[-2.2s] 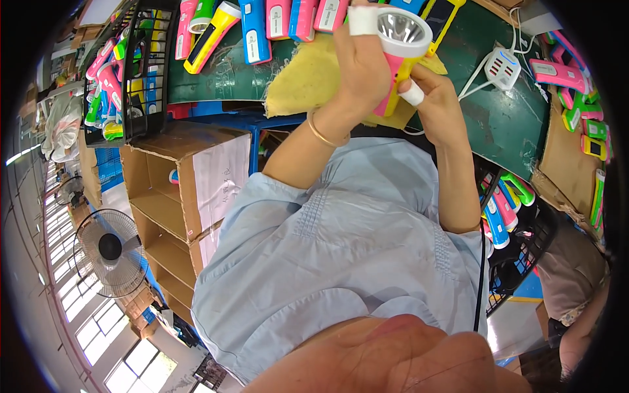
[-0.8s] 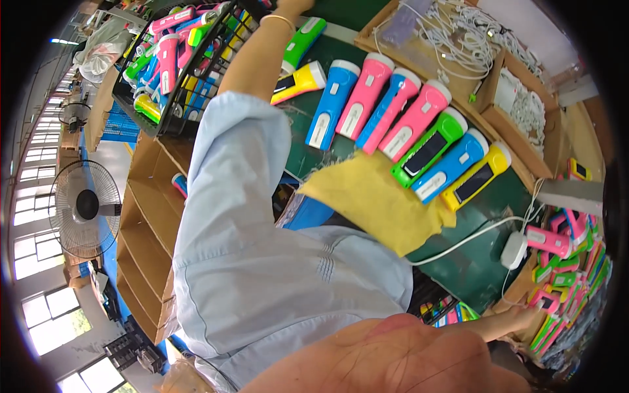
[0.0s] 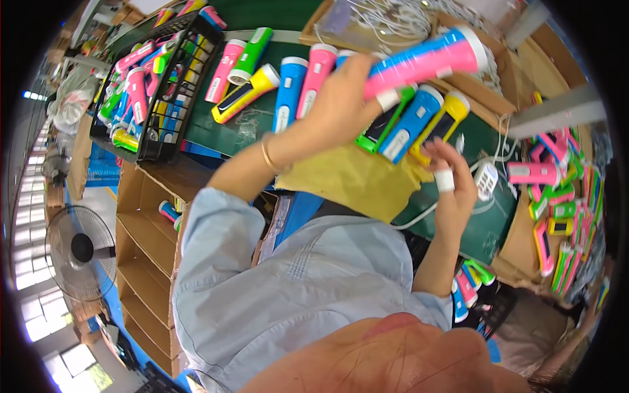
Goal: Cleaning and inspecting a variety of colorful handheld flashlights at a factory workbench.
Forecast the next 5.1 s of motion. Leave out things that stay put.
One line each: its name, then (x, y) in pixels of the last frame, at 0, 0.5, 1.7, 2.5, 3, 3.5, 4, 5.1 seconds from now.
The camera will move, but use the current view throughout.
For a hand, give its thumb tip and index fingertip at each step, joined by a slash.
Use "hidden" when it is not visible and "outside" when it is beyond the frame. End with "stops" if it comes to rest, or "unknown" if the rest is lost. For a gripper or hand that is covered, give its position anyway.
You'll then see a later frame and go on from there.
pink and blue flashlight: (413, 65) (469, 190) (397, 178) (413, 191) (412, 208) (423, 205) (427, 209) (423, 188)
white USB charging cable: (417, 219) (415, 229) (422, 214) (428, 224) (449, 180) (461, 168) (453, 169) (411, 225)
left hand: (392, 99)/(378, 61) (417, 206)/(421, 163) (418, 173)/(417, 161) (420, 216)/(426, 178) (416, 223)/(418, 186) (428, 224)/(430, 189) (432, 233)/(434, 207) (427, 212)/(418, 181)
right hand: (439, 161)/(438, 142) (429, 189)/(457, 181) (454, 166)/(445, 155) (453, 209)/(457, 174) (394, 222)/(433, 184) (425, 201)/(442, 181) (437, 210)/(442, 185) (428, 174)/(439, 170)

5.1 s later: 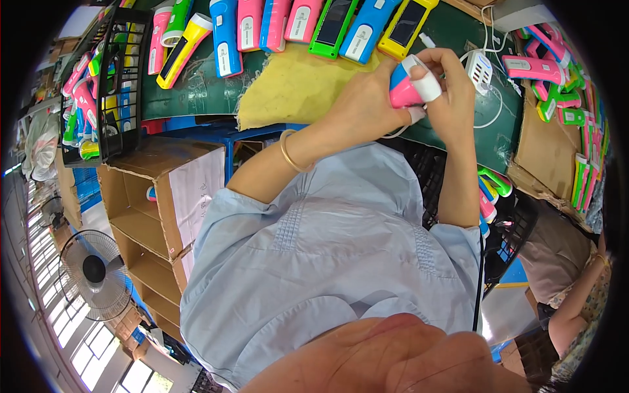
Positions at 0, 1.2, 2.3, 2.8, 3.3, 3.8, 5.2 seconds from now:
pink and blue flashlight: (405, 86) (398, 102) (405, 91) (390, 83) (376, 80) (376, 83) (362, 38)
white USB charging cable: (401, 132) (454, 59) (430, 39) (411, 120) (411, 122) (416, 115) (409, 124)
left hand: (417, 115)/(399, 80) (398, 125)/(411, 111) (402, 110)/(419, 88) (402, 110)/(397, 62) (383, 88)/(377, 51) (398, 95)/(387, 63) (390, 25)/outside
right hand: (405, 67)/(420, 63) (386, 123)/(426, 66) (393, 114)/(412, 53) (419, 46)/(412, 46) (425, 36)/(398, 39) (425, 34)/(409, 38) (434, 81)/(423, 74)

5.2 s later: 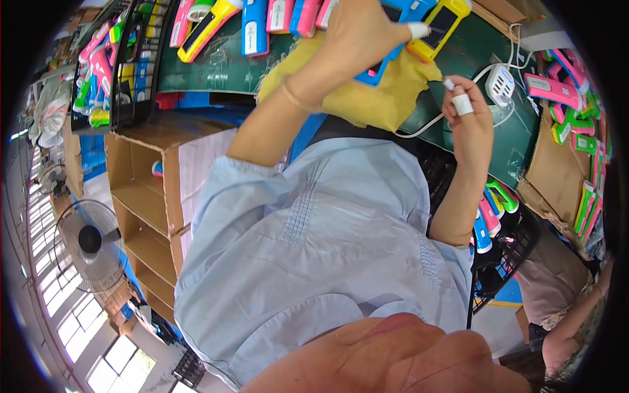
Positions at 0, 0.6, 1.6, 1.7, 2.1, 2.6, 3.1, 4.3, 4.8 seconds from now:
pink and blue flashlight: (391, 34) (391, 37) (369, 41) (370, 36) (378, 44) (387, 40) (405, 47) (405, 49) (409, 61)
white USB charging cable: (428, 126) (424, 126) (471, 86) (428, 130) (462, 88) (423, 129) (425, 127) (428, 123) (434, 122)
left hand: (420, 25)/outside outside/(411, 12) outside outside (373, 18)/(385, 4) outside/(391, 3) outside/(404, 1) outside (407, 37)/(424, 38)
right hand: (456, 87)/(446, 78) (428, 69)/(429, 59) (406, 110)/(424, 83) (387, 123)/(407, 82) (380, 78)/(401, 75) (446, 81)/(431, 89) (459, 89)/(440, 93) (472, 72)/(458, 51) (449, 58)/(444, 71)

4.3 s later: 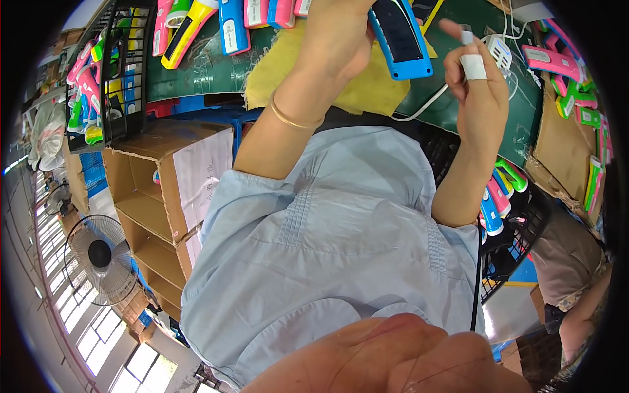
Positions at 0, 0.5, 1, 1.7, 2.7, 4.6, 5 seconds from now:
pink and blue flashlight: (396, 28) (402, 39) (397, 34) (383, 7) (409, 18) (392, 31) (395, 28)
white USB charging cable: (428, 104) (434, 102) (434, 103) (444, 94) (418, 115) (418, 114) (421, 110)
left hand: outside (395, 13)/(415, 14) (405, 32)/(397, 10) outside outside outside outside
right hand: (471, 48)/(453, 26) (444, 33)/(440, 47) (435, 41)/(435, 44) (507, 82)/(504, 51) (407, 68)/(419, 51) (400, 38)/(384, 40) (399, 38)/(385, 28)

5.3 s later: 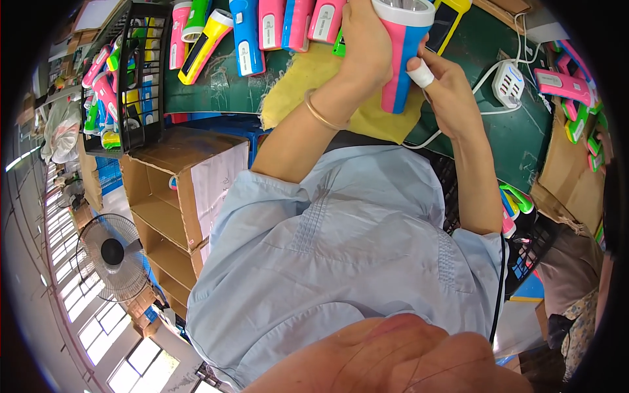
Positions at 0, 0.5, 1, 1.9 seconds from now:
pink and blue flashlight: (401, 51) (416, 57) (422, 72) (418, 78)
white USB charging cable: (429, 140) (433, 138) (445, 134) (456, 73)
left hand: outside/(412, 10) outside outside/(440, 2) outside/(442, 13)
right hand: (407, 60)/(395, 51) (427, 33)/(429, 21) (444, 62)/(443, 27) (458, 94)/(444, 34)

